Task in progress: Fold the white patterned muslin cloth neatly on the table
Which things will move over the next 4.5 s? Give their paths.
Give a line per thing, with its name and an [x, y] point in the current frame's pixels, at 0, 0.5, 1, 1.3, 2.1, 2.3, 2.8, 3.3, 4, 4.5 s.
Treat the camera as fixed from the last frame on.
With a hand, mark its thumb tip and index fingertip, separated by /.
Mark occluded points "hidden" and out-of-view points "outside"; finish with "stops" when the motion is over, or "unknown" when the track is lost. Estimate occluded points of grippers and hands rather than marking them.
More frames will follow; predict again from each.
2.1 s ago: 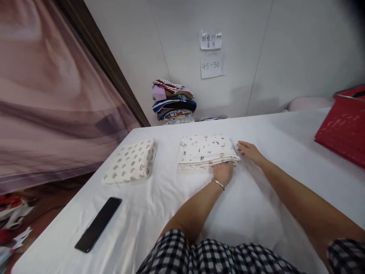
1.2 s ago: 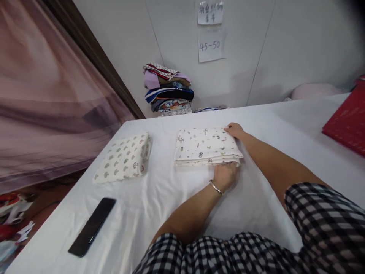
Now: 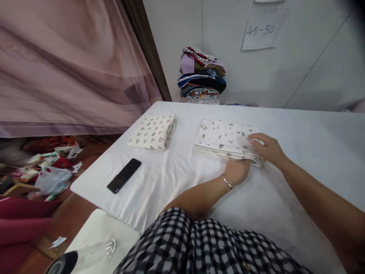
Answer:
left hand: [245, 166]/[246, 164] [233, 159]/[232, 159] [230, 159]/[231, 158] [229, 160]/[231, 158] [232, 157]/[231, 157] [232, 158]/[232, 158] [233, 158]/[233, 158] [231, 158]/[232, 158] [236, 159]/[236, 158] [230, 144]/[230, 139]
right hand: [252, 140]/[248, 137] [252, 164]/[249, 151] [252, 164]/[249, 153] [250, 165]/[247, 153] [246, 162]/[244, 158] [245, 161]/[244, 159] [245, 160]/[243, 159] [243, 161]/[243, 159] [244, 159]/[241, 157] [244, 161]/[241, 161]

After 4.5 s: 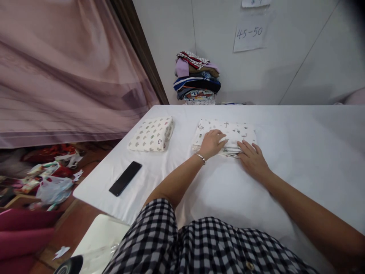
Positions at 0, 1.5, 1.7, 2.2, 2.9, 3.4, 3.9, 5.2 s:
left hand: [226, 141]/[226, 137] [224, 137]/[226, 134] [224, 138]/[226, 135] [224, 137]/[227, 132] [222, 133]/[222, 129] [216, 137]/[216, 131] [214, 137]/[215, 130] [247, 156]/[244, 156]
right hand: [241, 157]/[238, 157] [228, 152]/[228, 153] [225, 152]/[225, 154] [223, 152]/[219, 152] [216, 154]/[215, 156] [209, 151]/[206, 152] [208, 155]/[204, 154] [248, 161]/[250, 165]

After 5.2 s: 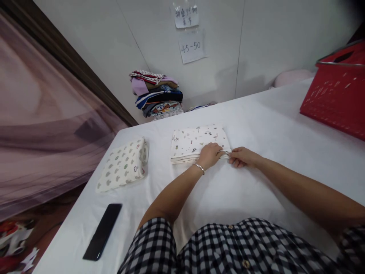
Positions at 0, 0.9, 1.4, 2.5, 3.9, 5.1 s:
left hand: [224, 152]/[222, 152] [205, 152]/[205, 150] [192, 154]/[193, 156] [198, 158]/[198, 154] [194, 150]/[189, 143] [186, 138]/[181, 134]
right hand: [226, 156]/[229, 158] [229, 152]/[234, 154] [217, 154]/[215, 155] [219, 157]/[216, 156] [204, 143]/[204, 136] [211, 141]/[212, 136]

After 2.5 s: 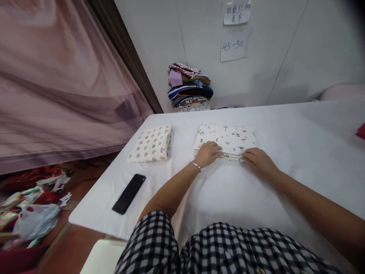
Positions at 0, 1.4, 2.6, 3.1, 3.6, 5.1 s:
white muslin cloth with colorful plant and flamingo print: [225, 142] [224, 143] [227, 145] [227, 144] [235, 142] [236, 143]
left hand: [222, 154]/[222, 150] [217, 146]/[213, 139] [211, 133]/[206, 128] [205, 140]/[197, 143] [214, 144]/[204, 143] [210, 147]/[203, 142]
right hand: [244, 158]/[240, 157] [230, 141]/[231, 135] [236, 141]/[237, 137] [249, 145]/[259, 139] [258, 138]/[267, 130] [256, 139]/[262, 143]

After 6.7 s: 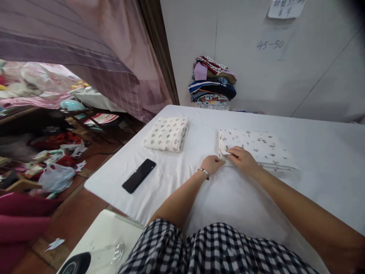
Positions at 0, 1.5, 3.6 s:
left hand: [225, 162]/[220, 165] [224, 155]/[222, 154] [222, 156]/[220, 156]
right hand: [230, 155]/[225, 153] [233, 152]/[234, 153] [269, 150]/[267, 147]

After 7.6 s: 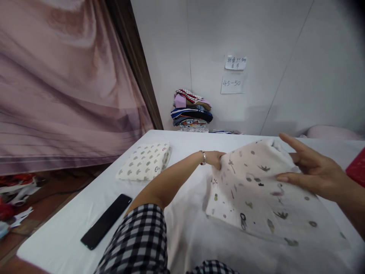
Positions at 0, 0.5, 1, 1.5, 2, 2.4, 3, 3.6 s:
white muslin cloth with colorful plant and flamingo print: [265, 190] [252, 130] [225, 187] [226, 193] stops
left hand: [219, 171]/[231, 161] [199, 129]/[202, 123] [200, 208]/[203, 206] [200, 178]/[198, 174] [197, 164]/[194, 163] [198, 163]/[194, 162] [193, 175]/[187, 176] [197, 174]/[187, 172]
right hand: [278, 173]/[281, 135] [272, 136]/[276, 124] [257, 201]/[250, 194] [256, 174]/[249, 169] [241, 166]/[240, 164] [241, 165]/[241, 161] [243, 171]/[248, 166] [242, 169]/[249, 165]

